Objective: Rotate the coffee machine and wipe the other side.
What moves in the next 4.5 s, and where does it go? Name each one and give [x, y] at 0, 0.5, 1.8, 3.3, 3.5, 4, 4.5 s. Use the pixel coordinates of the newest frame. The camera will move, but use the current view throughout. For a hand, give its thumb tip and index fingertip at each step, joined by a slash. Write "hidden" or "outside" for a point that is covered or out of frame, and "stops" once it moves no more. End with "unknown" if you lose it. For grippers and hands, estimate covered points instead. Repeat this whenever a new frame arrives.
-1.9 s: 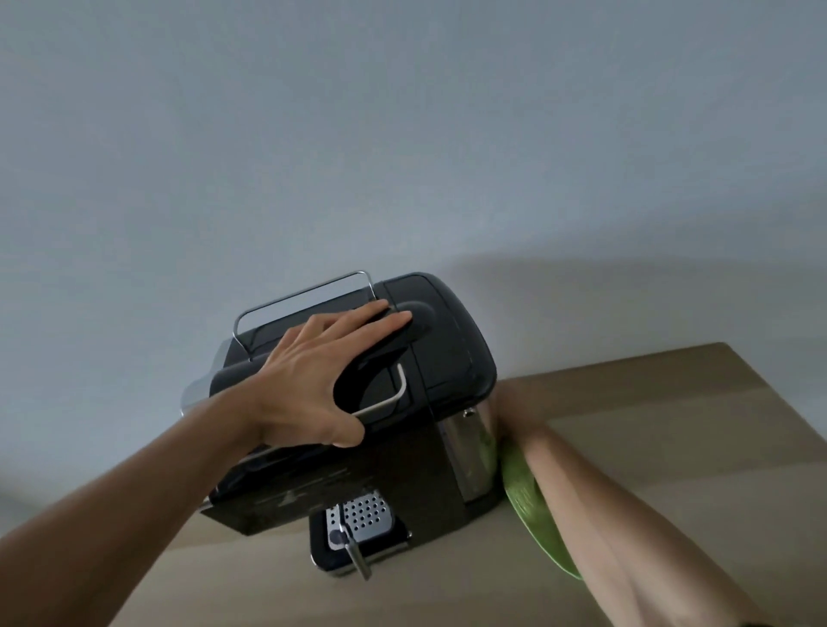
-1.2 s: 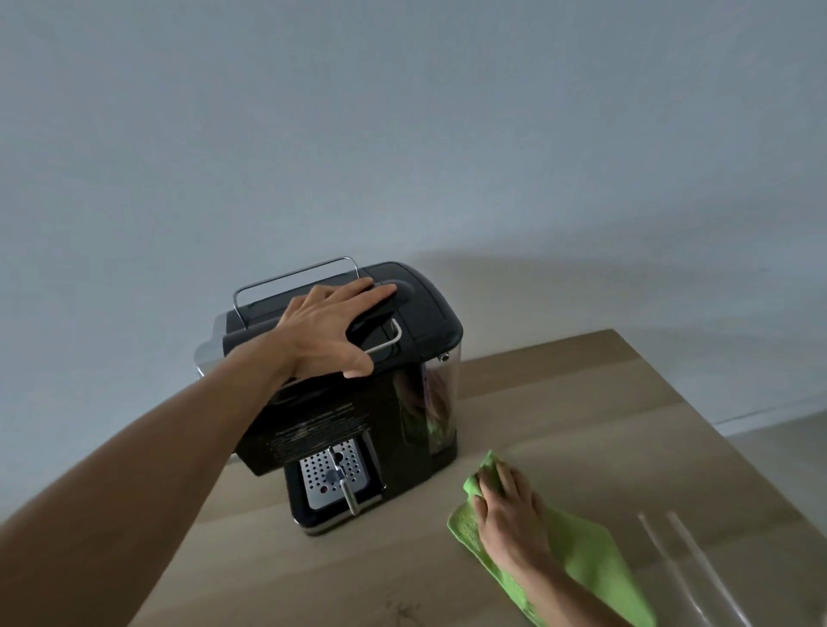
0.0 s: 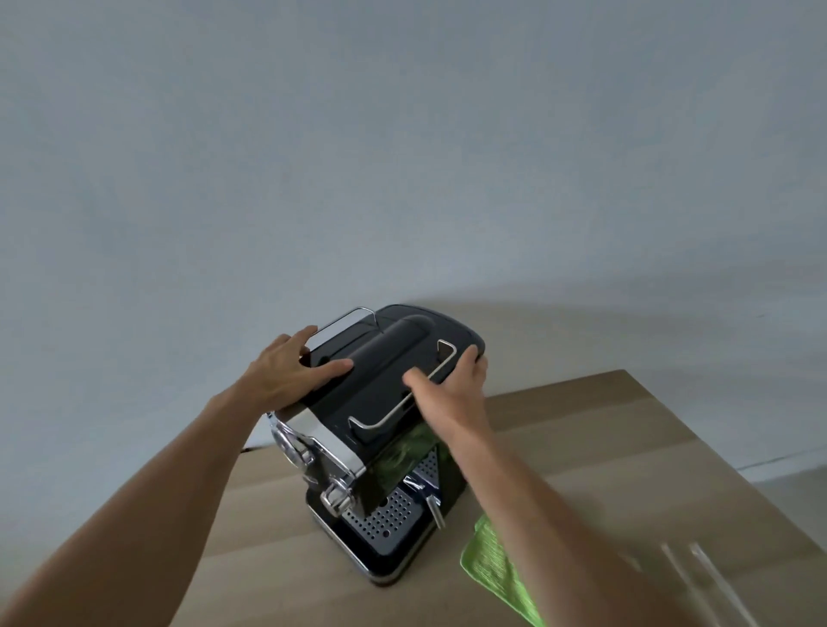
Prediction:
green cleaning cloth: [498, 569] [498, 569] [498, 569] [449, 511] [427, 514] [449, 503] [458, 548]
left hand: [350, 358]/[318, 328] [335, 419]/[294, 348] [394, 422]/[345, 339] [409, 427]/[374, 360] stops
right hand: [414, 371]/[470, 341] [418, 365]/[421, 338] [496, 454]/[508, 430] [367, 547]/[367, 503] [348, 550]/[342, 513] [354, 515]/[355, 497] [352, 551]/[369, 529]

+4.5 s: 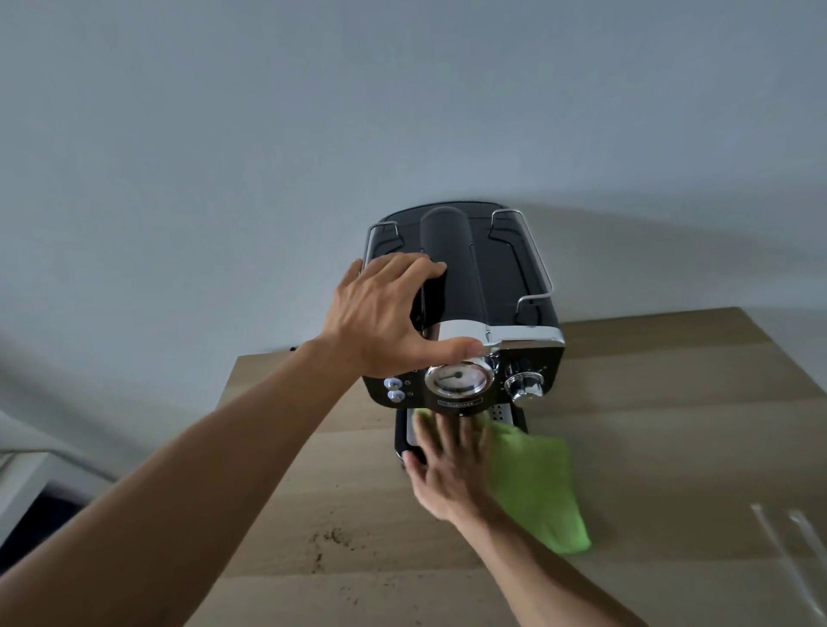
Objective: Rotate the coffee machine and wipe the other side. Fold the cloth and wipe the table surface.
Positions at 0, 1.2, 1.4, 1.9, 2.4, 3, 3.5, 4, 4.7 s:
green cleaning cloth: [523, 478] [534, 453] [560, 467] [672, 583] [695, 613] [637, 594] [677, 612] [657, 507] [599, 626]
left hand: [484, 340]/[446, 266] [484, 340]/[444, 266] [484, 339]/[441, 264] [482, 343]/[441, 264] [491, 338]/[450, 281] [580, 552]/[589, 496] [606, 557]/[612, 512] [525, 454]/[526, 444] [498, 626]/[497, 595]
right hand: [404, 455]/[421, 436] [442, 475]/[427, 449] [482, 477]/[456, 445] [551, 529]/[538, 487] [578, 521]/[560, 505] [657, 620]/[654, 576] [674, 550]/[654, 533] [788, 493]/[757, 476] [705, 620]/[699, 595]

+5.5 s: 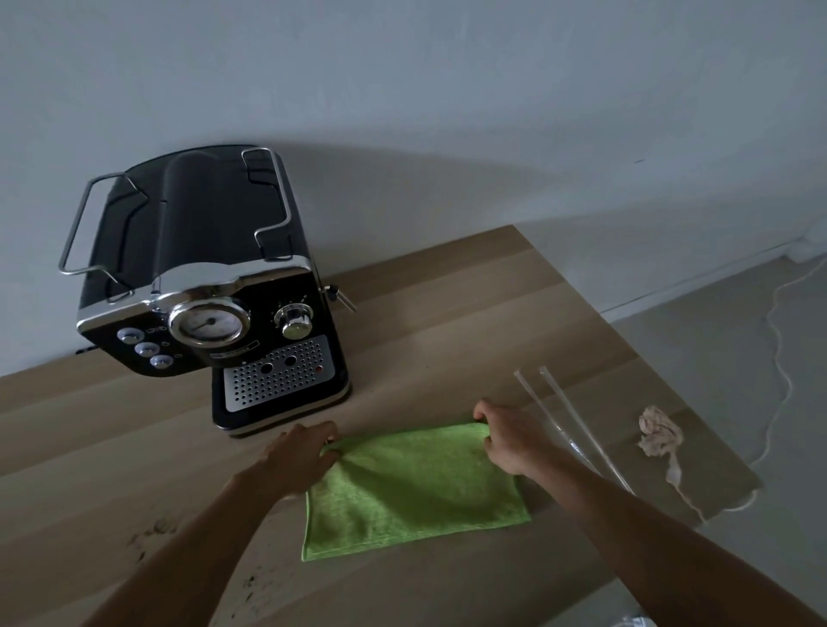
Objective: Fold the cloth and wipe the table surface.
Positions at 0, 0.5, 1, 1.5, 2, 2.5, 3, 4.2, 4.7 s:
green cleaning cloth: [413, 489] [405, 487] [416, 480] [418, 479] [405, 480] [437, 475] [455, 477] [415, 388] [467, 308]
left hand: [339, 448]/[338, 436] [342, 444]/[328, 431] [342, 444]/[316, 433] [335, 450]/[319, 449] [329, 437]/[332, 429] [442, 428]/[443, 413] [490, 431]/[503, 407] [404, 355]/[416, 367] [440, 253]/[454, 271]
right hand: [492, 437]/[475, 412] [475, 448]/[468, 411] [372, 501]/[383, 456] [320, 577]/[333, 534] [316, 552]/[312, 536] [471, 511]/[470, 513] [492, 501]/[512, 493] [451, 354]/[438, 341] [532, 277]/[453, 289]

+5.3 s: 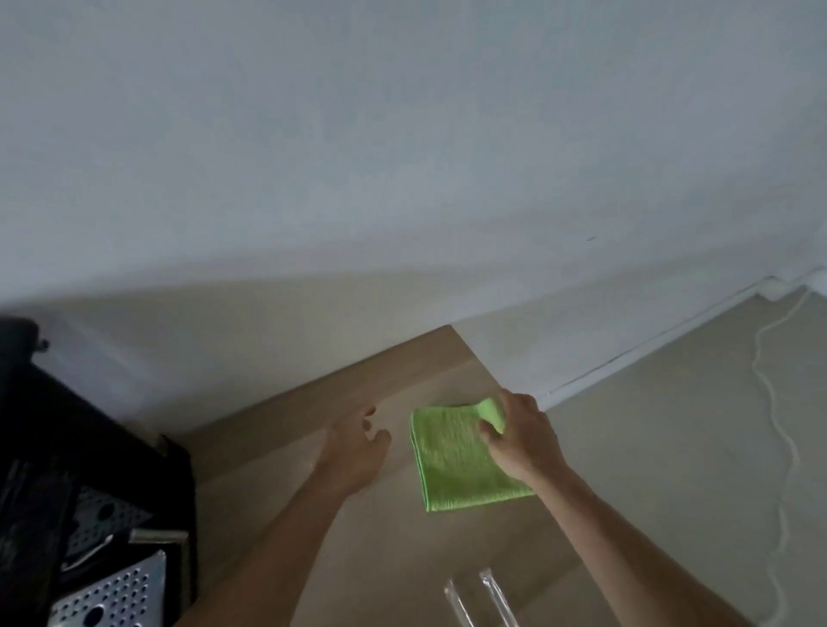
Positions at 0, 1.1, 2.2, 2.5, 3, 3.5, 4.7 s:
green cleaning cloth: [465, 455] [433, 352] [431, 368] [371, 394] [394, 387] [388, 428] [470, 456]
left hand: [385, 428]/[374, 406] [376, 462]/[356, 422] [352, 489]/[328, 440] [351, 493]/[328, 443] [346, 495]/[330, 435] [335, 512]/[317, 449] [329, 525]/[313, 463]
right hand: [477, 417]/[496, 388] [411, 365]/[416, 334] [413, 377]/[419, 350] [375, 412]/[352, 387] [392, 403]/[371, 377] [394, 451]/[370, 420] [451, 476]/[453, 428]

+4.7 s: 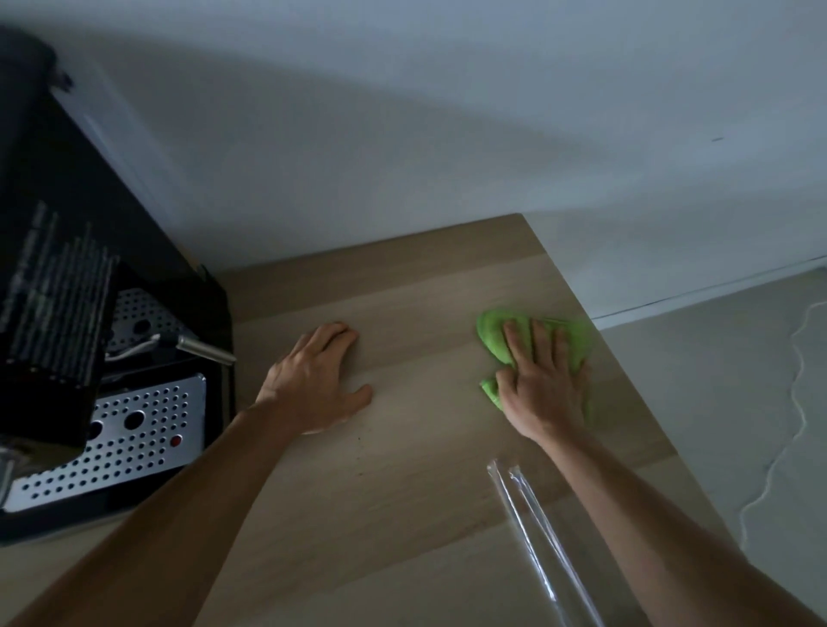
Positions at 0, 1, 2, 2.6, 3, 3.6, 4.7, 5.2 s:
green cleaning cloth: [530, 352] [366, 316] [280, 287] [273, 311] [314, 277] [272, 302] [370, 332] [333, 371]
left hand: [374, 387]/[357, 327] [268, 410]/[268, 378] [223, 433]/[217, 363] [205, 429]/[208, 360] [206, 427]/[212, 366] [205, 428]/[207, 372] [210, 425]/[214, 377] unknown
right hand: [507, 366]/[512, 322] [359, 342]/[339, 308] [257, 309]/[243, 270] [269, 331]/[239, 302] [318, 285]/[296, 263] [259, 334]/[235, 294] [379, 344]/[355, 314] [325, 372]/[318, 336]

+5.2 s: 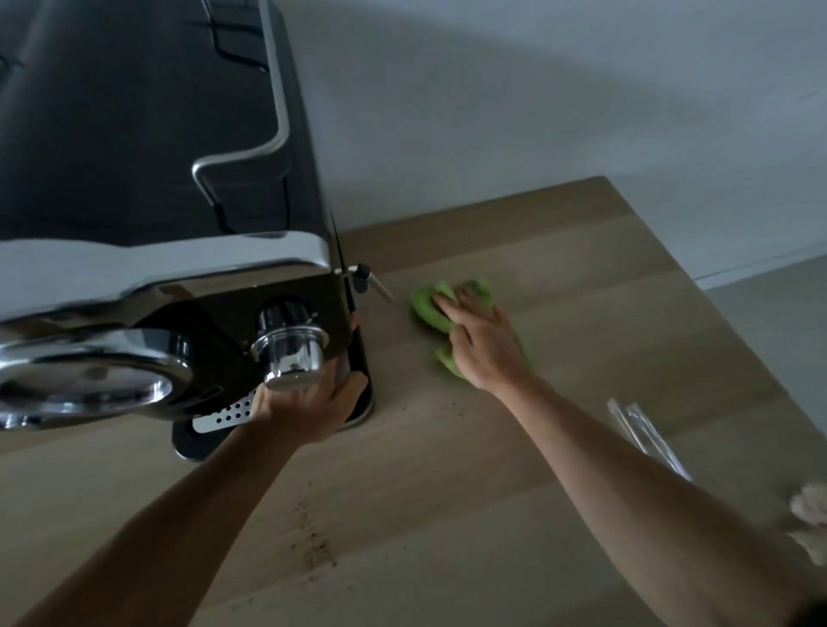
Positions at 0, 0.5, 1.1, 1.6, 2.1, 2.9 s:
green cleaning cloth: [455, 319] [496, 342] [572, 435] [550, 416] [507, 419] [471, 362]
right hand: [452, 319]/[436, 289] [498, 362]/[465, 331] [574, 455]/[551, 396] [568, 430]/[549, 383] [513, 443]/[506, 392] [462, 368]/[453, 326]

